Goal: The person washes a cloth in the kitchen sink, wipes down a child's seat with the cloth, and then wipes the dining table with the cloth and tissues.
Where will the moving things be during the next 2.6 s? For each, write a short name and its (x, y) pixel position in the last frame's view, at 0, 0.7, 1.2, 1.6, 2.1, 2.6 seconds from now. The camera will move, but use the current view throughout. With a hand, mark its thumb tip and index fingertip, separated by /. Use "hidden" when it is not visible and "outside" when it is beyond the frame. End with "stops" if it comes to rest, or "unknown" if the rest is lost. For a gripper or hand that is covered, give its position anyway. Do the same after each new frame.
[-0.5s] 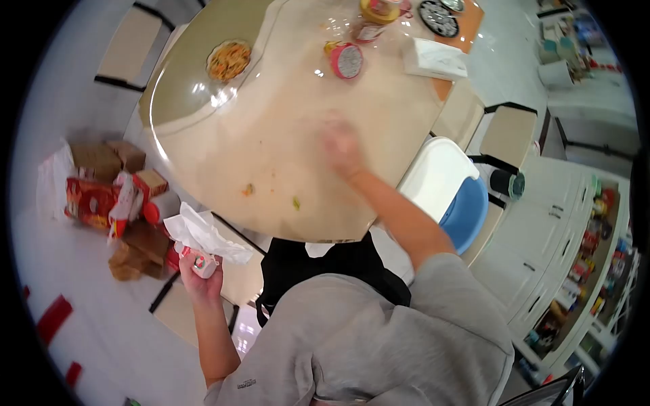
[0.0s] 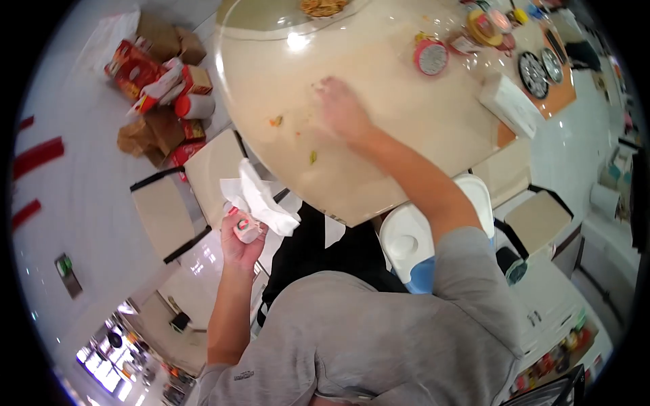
beige wiping cloth: (325, 97) (357, 133) (320, 161) (278, 136) (277, 151) (277, 151)
white tissue: (266, 203) (264, 234) (258, 245) (263, 226) (322, 194) (344, 176)
small pink and white carton with tissue: (245, 226) (248, 255) (245, 266) (244, 248) (275, 227) (288, 205)
left hand: (234, 214)/(236, 207) (239, 243)/(242, 232) (235, 255)/(237, 242) (235, 239)/(237, 229) (271, 221)/(280, 202) (284, 197)/(296, 178)
right hand: (330, 102)/(322, 88) (351, 145)/(347, 127) (315, 168)/(328, 149) (274, 139)/(294, 118) (315, 181)/(314, 174) (358, 173)/(355, 156)

